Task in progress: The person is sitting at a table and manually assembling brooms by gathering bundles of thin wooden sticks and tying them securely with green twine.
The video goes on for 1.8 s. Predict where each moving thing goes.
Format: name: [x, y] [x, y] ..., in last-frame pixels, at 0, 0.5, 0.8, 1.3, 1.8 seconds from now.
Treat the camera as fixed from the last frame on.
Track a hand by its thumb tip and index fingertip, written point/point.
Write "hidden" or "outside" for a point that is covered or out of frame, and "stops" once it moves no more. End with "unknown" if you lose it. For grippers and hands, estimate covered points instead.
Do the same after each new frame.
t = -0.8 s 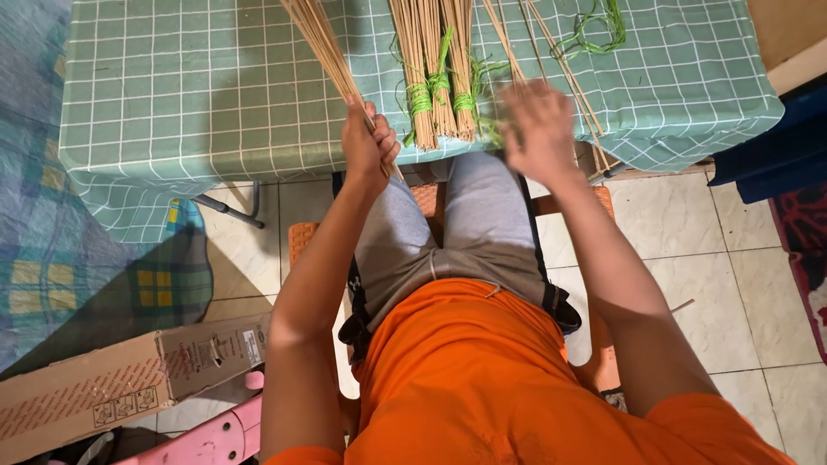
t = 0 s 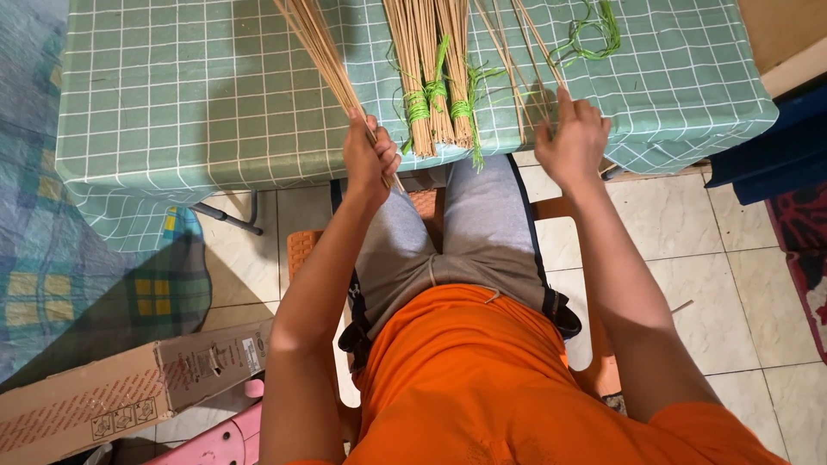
untied bundle of thin wooden sticks: [333, 72] [331, 74] [370, 74] [342, 73] [340, 73]
thin wooden stick: [543, 52] [545, 56] [420, 88] hidden hidden
left hand: [350, 111]/[371, 127] [350, 101]/[371, 126] [387, 85]/[397, 80] [361, 99]/[376, 117] [366, 97]/[373, 118]
right hand: [544, 127]/[559, 92] [565, 109]/[557, 114] [455, 144]/[459, 148] [526, 125]/[545, 76] [564, 119]/[568, 73]

